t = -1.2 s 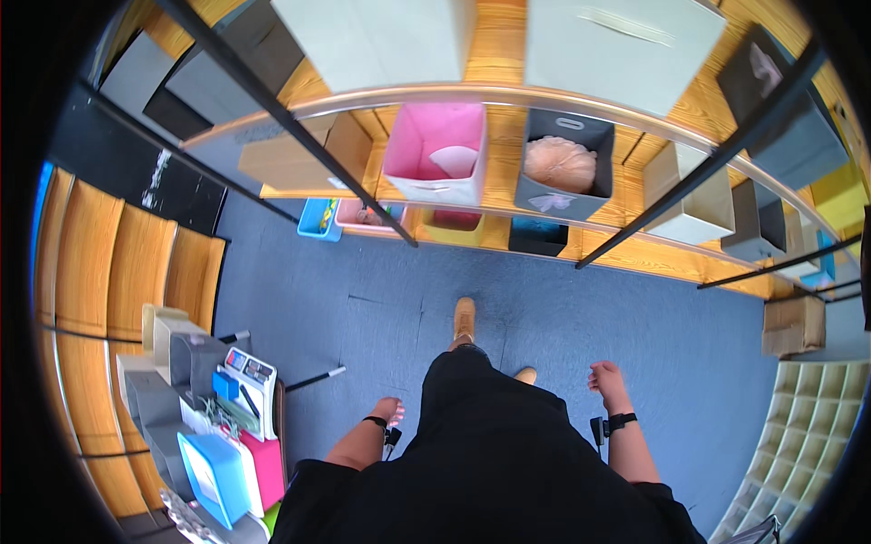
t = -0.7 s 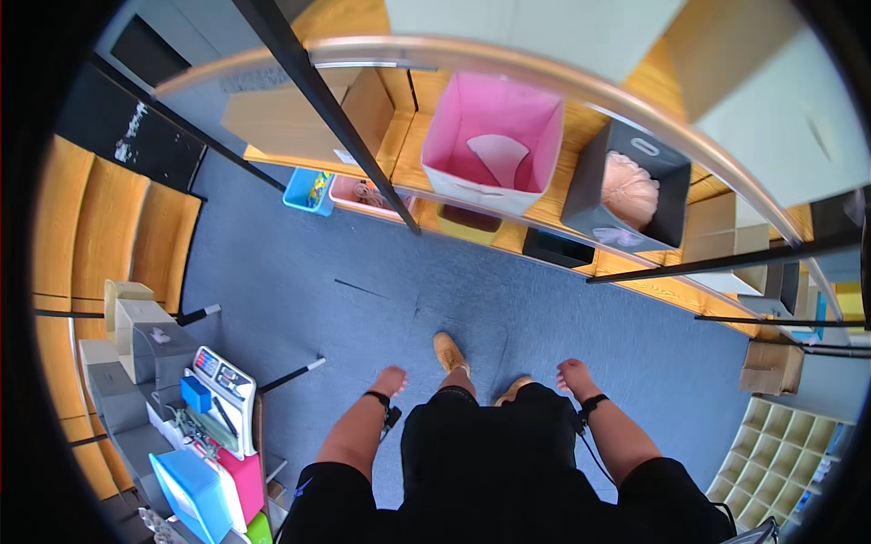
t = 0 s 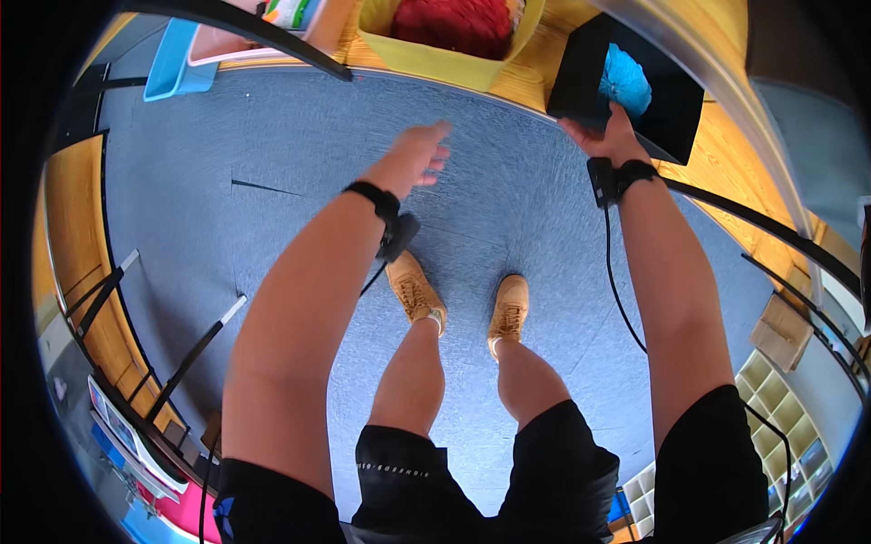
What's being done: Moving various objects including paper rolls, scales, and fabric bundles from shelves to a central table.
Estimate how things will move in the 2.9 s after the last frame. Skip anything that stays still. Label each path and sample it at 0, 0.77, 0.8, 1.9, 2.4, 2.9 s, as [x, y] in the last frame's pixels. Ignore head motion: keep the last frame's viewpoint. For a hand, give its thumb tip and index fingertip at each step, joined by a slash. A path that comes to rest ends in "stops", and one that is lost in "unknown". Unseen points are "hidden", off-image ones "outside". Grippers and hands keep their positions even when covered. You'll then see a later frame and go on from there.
black fabric bin with blue paper flower: [626, 88] [621, 130] [613, 136] hidden hidden hidden
left hand: [451, 126]/[443, 137] [465, 89]/[475, 92] [460, 100]/[471, 102] outside unknown
right hand: [609, 103]/[581, 115] [594, 202]/[579, 188] [595, 212]/[579, 198] [137, 440]/[159, 392] unknown

